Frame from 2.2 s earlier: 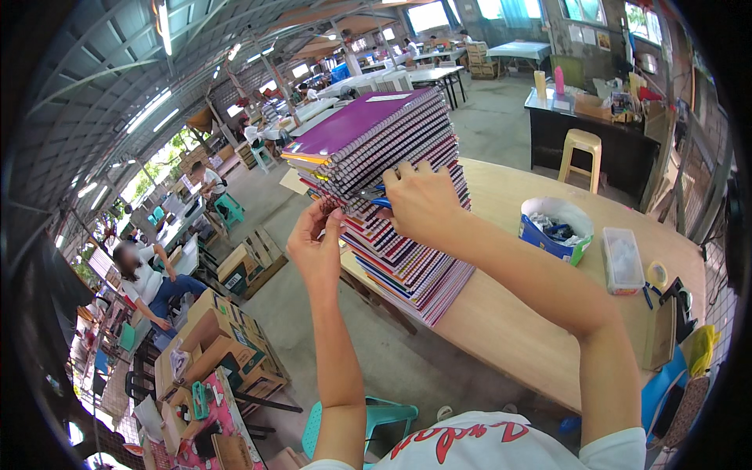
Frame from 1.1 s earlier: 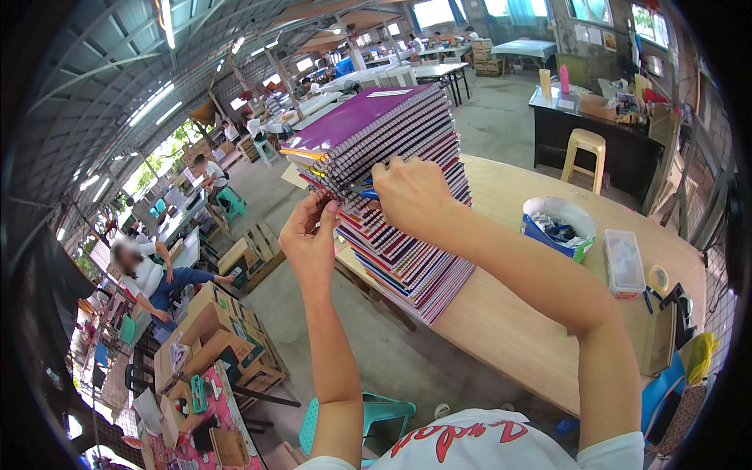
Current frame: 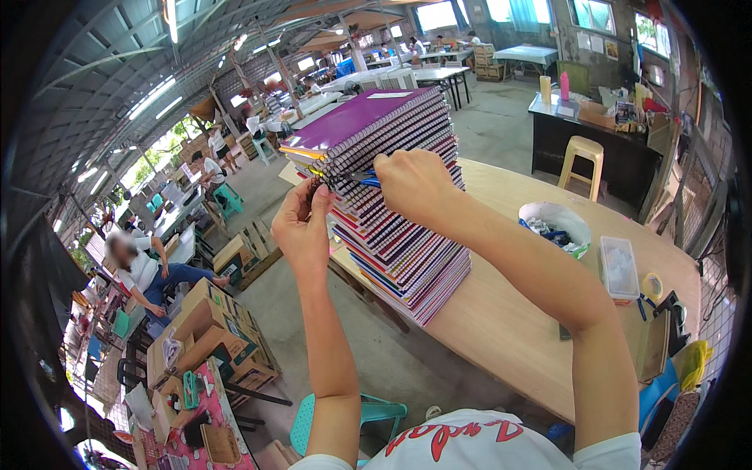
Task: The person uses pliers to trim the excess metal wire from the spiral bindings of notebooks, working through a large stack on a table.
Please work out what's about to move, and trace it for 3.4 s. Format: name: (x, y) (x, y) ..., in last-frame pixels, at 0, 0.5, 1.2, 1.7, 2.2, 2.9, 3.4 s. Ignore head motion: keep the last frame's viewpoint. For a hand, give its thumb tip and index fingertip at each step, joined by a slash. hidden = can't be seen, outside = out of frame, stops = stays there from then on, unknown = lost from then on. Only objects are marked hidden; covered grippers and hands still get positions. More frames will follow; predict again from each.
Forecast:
blue-handled pliers: (365, 177) (363, 174) (375, 165) (368, 165) (367, 164) (359, 157) (556, 172)
bunch of dark wire clippings: (314, 190) (313, 193) (313, 188) (315, 184) (313, 179) (313, 181) (355, 221)
left hand: (322, 187)/(316, 178) (323, 188)/(318, 181) (319, 187)/(311, 174) (326, 180)/(311, 158) (320, 175)/(314, 160) (319, 177)/(314, 163) (354, 229)/(349, 213)
right hand: (386, 182)/(392, 175) (375, 194)/(388, 166) (385, 184)/(399, 158) (377, 184)/(395, 156) (395, 165)/(395, 160) (372, 170)/(386, 151) (531, 177)/(542, 184)

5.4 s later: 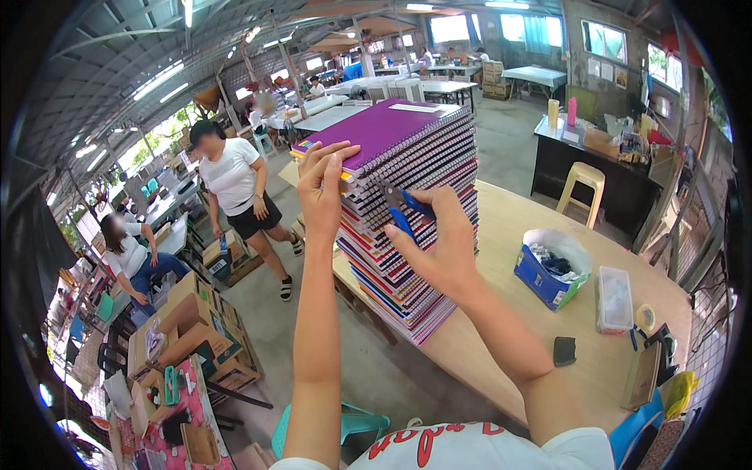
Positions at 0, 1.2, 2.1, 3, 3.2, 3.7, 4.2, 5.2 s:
blue-handled pliers: (402, 208) (388, 220) (392, 224) (389, 233) (385, 233) (388, 237) (390, 243) (395, 252)
right hand: (391, 229)/(414, 201) (384, 235)/(404, 210) (387, 239)/(407, 214) (384, 251)/(403, 225) (381, 250)/(399, 228) (385, 253)/(405, 229) (386, 259)/(408, 237) (387, 269)/(400, 257)

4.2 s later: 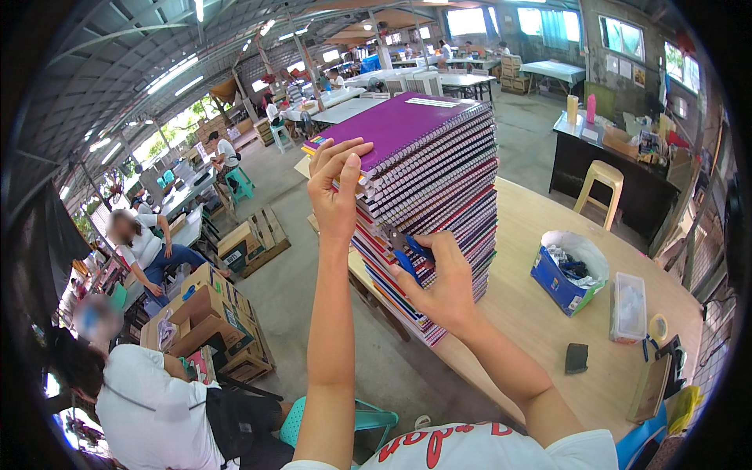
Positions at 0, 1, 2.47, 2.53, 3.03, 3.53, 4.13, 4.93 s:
blue-handled pliers: (403, 248) (408, 256) (414, 270) (415, 270) (415, 276) (416, 278) (413, 276) (421, 292)
right hand: (399, 264)/(422, 242) (399, 274)/(413, 261) (409, 284)/(429, 264) (408, 282)/(425, 268) (408, 288)/(428, 269) (409, 293)/(430, 271) (410, 287)/(431, 270) (413, 291)/(427, 281)

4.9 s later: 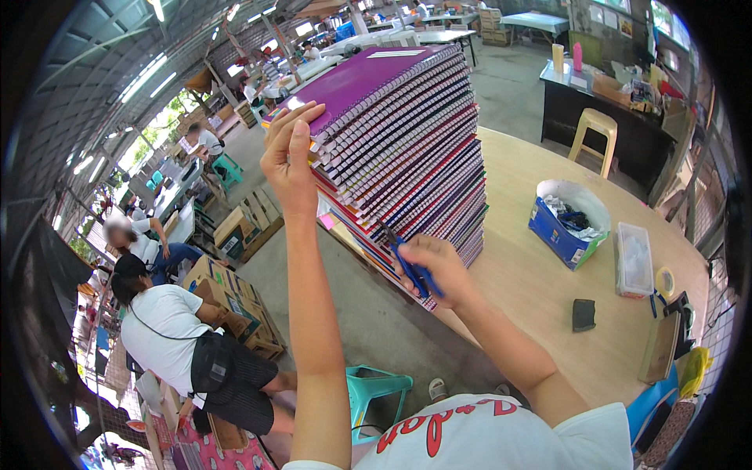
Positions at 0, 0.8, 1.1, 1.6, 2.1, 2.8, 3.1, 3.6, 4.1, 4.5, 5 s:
blue-handled pliers: (405, 258) (398, 263) (396, 258) (400, 261) (408, 257) (409, 270) (400, 264) (408, 262) (409, 285) (415, 270) (413, 269)
left hand: (299, 119)/(318, 106) (298, 118)/(318, 106) (298, 118)/(316, 106) (299, 117)/(317, 106) (294, 118)/(311, 104) (281, 117)/(305, 102) (284, 116)/(306, 101) (283, 158)/(272, 133) (351, 216)/(316, 199) (355, 216)/(324, 197) (347, 219)/(323, 199)
right hand: (396, 259)/(411, 245) (392, 275)/(402, 268) (386, 273)/(408, 250) (396, 277)/(414, 252) (400, 274)/(420, 255) (399, 258)/(402, 263) (394, 279)/(413, 254) (399, 273)/(413, 263) (400, 268)/(410, 267) (410, 280)/(428, 259) (411, 278)/(428, 262)

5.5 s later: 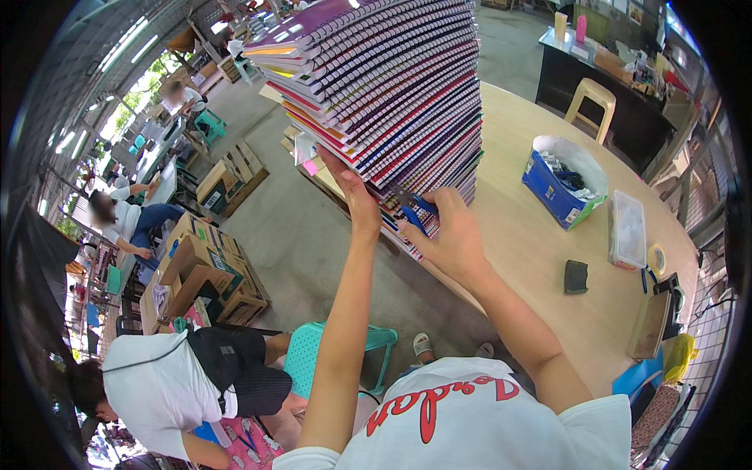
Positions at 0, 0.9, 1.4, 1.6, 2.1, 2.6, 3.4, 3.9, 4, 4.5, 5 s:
blue-handled pliers: (412, 208) (411, 223) (408, 225) (419, 234) (416, 229) (414, 228) (417, 237) (416, 235) (419, 236) (420, 234) (428, 240)
left hand: (343, 173)/(324, 145) (342, 170)/(334, 145) stops
right hand: (406, 225)/(427, 201) (406, 227)/(420, 221) (406, 237)/(422, 216) (410, 223)/(410, 234) (411, 237)/(426, 222) (412, 242)/(429, 220) (412, 245)/(422, 238) (413, 246)/(428, 228) (413, 242)/(423, 236) (418, 245)/(434, 228) (422, 251)/(436, 231)

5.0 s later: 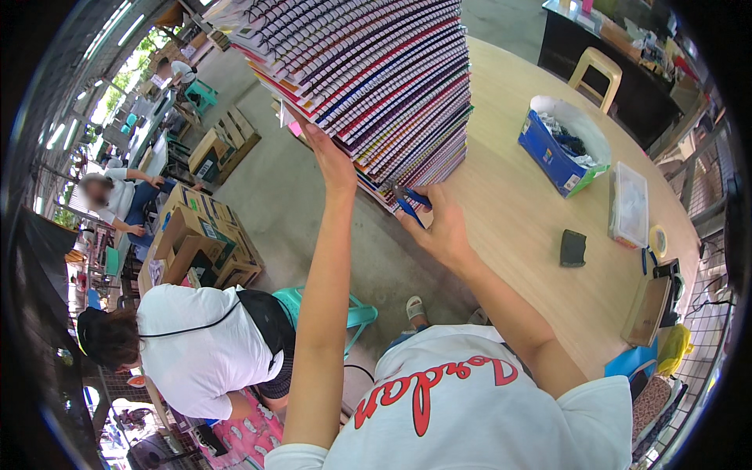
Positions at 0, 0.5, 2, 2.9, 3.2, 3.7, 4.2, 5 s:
blue-handled pliers: (408, 201) (403, 202) (406, 221) (406, 208) (409, 226) (406, 208) (404, 212) (406, 215)
right hand: (401, 213)/(417, 191) (401, 209)/(406, 208) (393, 208)/(403, 205) (402, 222)/(418, 204) (401, 213)/(408, 208) (403, 220)/(419, 202) (401, 224)/(416, 213) (401, 225)/(418, 211)

